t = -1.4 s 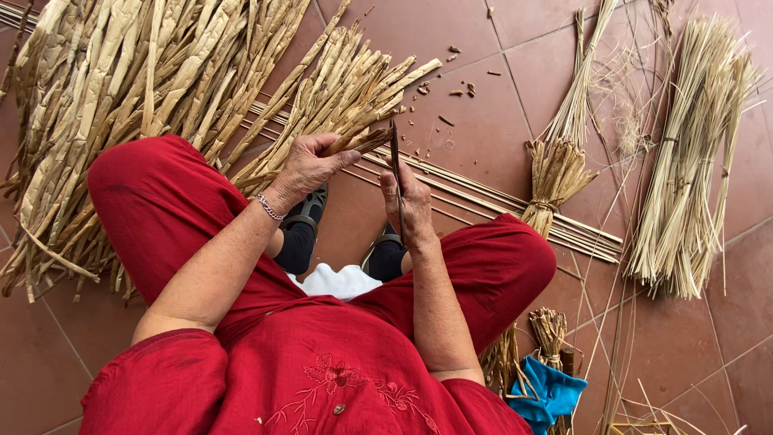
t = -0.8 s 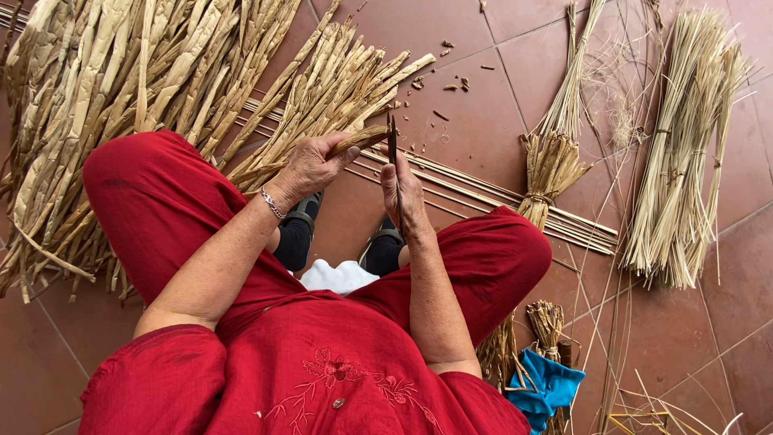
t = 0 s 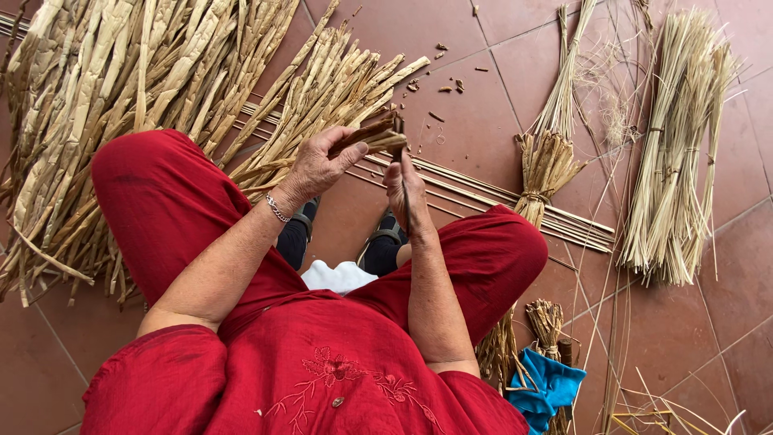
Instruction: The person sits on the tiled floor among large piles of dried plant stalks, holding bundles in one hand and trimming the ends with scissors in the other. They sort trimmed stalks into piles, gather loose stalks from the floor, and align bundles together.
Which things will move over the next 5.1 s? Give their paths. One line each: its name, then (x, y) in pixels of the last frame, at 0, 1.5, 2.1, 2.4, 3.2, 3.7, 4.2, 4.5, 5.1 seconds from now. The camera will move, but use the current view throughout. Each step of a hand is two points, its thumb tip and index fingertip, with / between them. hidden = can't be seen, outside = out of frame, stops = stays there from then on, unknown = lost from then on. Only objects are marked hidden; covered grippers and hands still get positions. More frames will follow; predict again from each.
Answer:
dark metal scissors: (401, 160) (395, 168) (437, 154) (412, 152) (430, 153) (428, 152) (396, 151) (395, 153) (435, 153)
loose bundle of dried stalks: (324, 155) (314, 157) (305, 153) (303, 140) (304, 133) (312, 146) (308, 140) (309, 144) (311, 152)
left hand: (363, 148)/(360, 135) (351, 150)/(358, 144) (343, 150)/(347, 152) (345, 138)/(344, 127) (337, 119)/(330, 109) (335, 146)/(336, 133) (347, 129)/(352, 128) (350, 140)/(352, 136) (334, 152)/(334, 142)
right hand: (392, 158)/(387, 144) (389, 184)/(388, 149) (458, 152)/(414, 156) (418, 158)/(396, 145) (438, 150)/(409, 148) (429, 143)/(409, 144) (388, 147)/(387, 146) (387, 151)/(388, 150) (446, 140)/(420, 142)

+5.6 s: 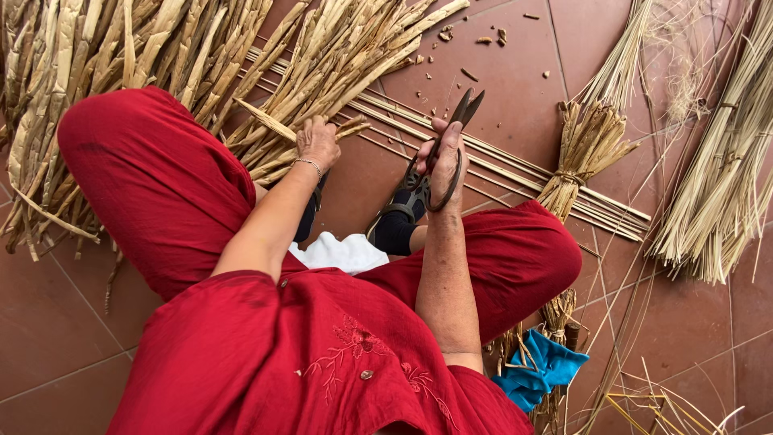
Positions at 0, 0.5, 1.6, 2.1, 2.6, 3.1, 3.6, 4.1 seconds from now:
dark metal scissors: (451, 130) (402, 132) (427, 116) (428, 129) (411, 138) (449, 122) (441, 115) (479, 111)
loose bundle of dried stalks: (314, 138) (326, 122) (318, 91) (321, 113) (337, 118) (309, 78) (332, 83) (331, 138)
left hand: (338, 138)/(338, 132) (370, 119)/(374, 109) (345, 91)/(342, 76) (352, 121)/(361, 103) (378, 120)/(381, 112) (342, 69)/(335, 72) (362, 81)/(352, 68) (358, 158)/(369, 151)
right hand: (459, 124)/(432, 119) (392, 129)/(394, 120) (416, 112)/(407, 127) (413, 122)/(424, 114) (395, 138)/(407, 141) (450, 110)/(425, 119) (440, 105)/(419, 113) (450, 102)/(469, 89)

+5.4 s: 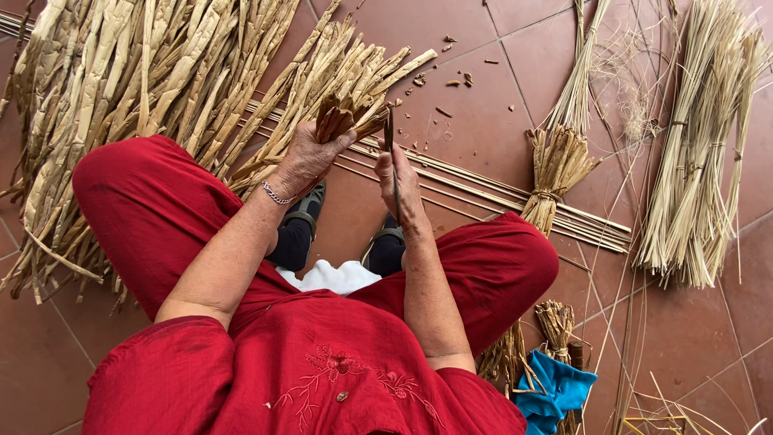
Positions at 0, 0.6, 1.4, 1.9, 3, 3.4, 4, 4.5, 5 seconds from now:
dark metal scissors: (390, 145) (383, 153) (429, 144) (436, 146) (401, 149) (393, 149) (395, 150) (411, 143) (400, 142)
loose bundle of dried stalks: (324, 138) (326, 140) (320, 130) (338, 145) (335, 142) (331, 144) (325, 143) (279, 100) (297, 95)
left hand: (355, 134)/(355, 130) (356, 139)/(354, 147) (354, 135)/(345, 129) (360, 147)/(361, 137) (366, 150)/(367, 136) (366, 143)/(362, 144) (356, 144)/(354, 142) (304, 88)/(299, 91) (317, 86)/(313, 73)
right hand: (382, 150)/(382, 138) (371, 149)/(375, 159) (428, 135)/(410, 137) (454, 137)/(421, 140) (386, 151)/(397, 150) (383, 150)/(386, 150) (390, 145)/(384, 161) (408, 135)/(393, 144) (391, 136)/(386, 151)

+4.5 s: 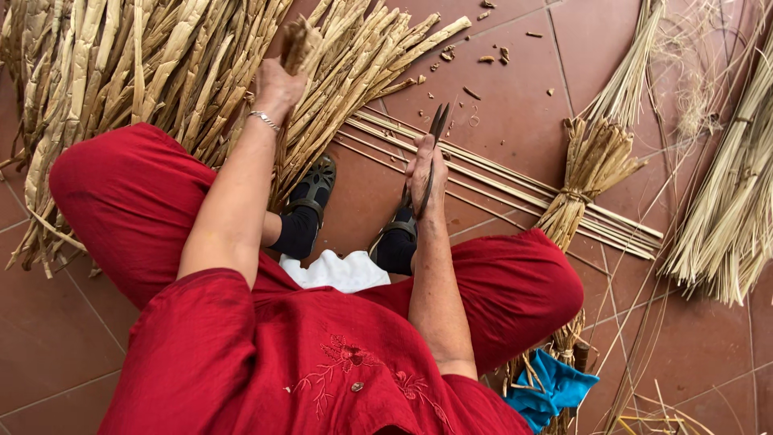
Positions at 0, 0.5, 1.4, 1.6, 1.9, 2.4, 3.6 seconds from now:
dark metal scissors: (431, 143) (419, 139) (432, 136) (465, 149) (469, 145) (458, 143) (463, 166)
loose bundle of dried stalks: (285, 82) (307, 74) (345, 156) (347, 159) (367, 163) (353, 153) (370, 156)
left hand: (314, 69)/(309, 71) (329, 65)/(325, 50) (360, 175)/(374, 156) (359, 173)/(368, 164) (370, 173)/(377, 159) (376, 164)/(392, 139) (395, 189)/(403, 151)
right hand: (428, 135)/(411, 140) (409, 133)/(403, 146) (415, 128)/(414, 114) (451, 130)/(448, 122) (445, 134)/(446, 124) (421, 146)/(427, 133) (427, 156)/(447, 151)

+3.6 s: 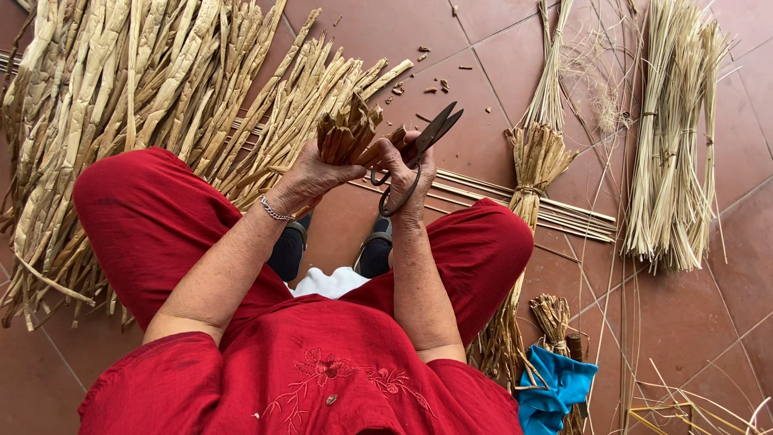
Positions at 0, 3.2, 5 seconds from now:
dark metal scissors: (417, 147) (392, 417) (352, 148)
loose bundle of dried stalks: (338, 147) (270, 124) hidden
left hand: (363, 171)/(365, 140) (306, 109)/(302, 53) unknown
right hand: (386, 142)/(402, 138) outside (325, 154)/(337, 139)

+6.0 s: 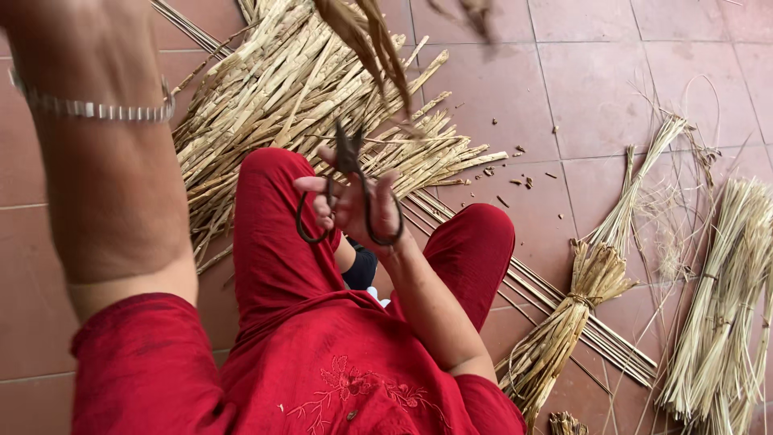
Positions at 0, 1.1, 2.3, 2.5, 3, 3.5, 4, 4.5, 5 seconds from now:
dark metal scissors: (348, 167) (420, 176) (420, 208) (413, 212) (443, 198) (466, 197) (465, 202) (456, 212) (468, 209)
loose bundle of dried stalks: (368, 39) (278, 228) (355, 207) (339, 213) (325, 193) (343, 199) (341, 200) (325, 203) (310, 204)
left hand: outside (80, 258)/(83, 259) (391, 216)/(406, 149) (379, 220)/(393, 169) (359, 189)/(360, 181) (366, 205)/(368, 193) (363, 208)/(365, 189) (354, 210)/(346, 187) (327, 194)/(328, 185)
right hand: (395, 180)/(323, 152) (409, 163)/(400, 140) (398, 186)/(405, 167) (411, 189)/(401, 178) (442, 195)/(430, 190) (460, 199)/(460, 187) (476, 220)/(443, 195) (452, 232)/(447, 189) (445, 217)/(468, 183)

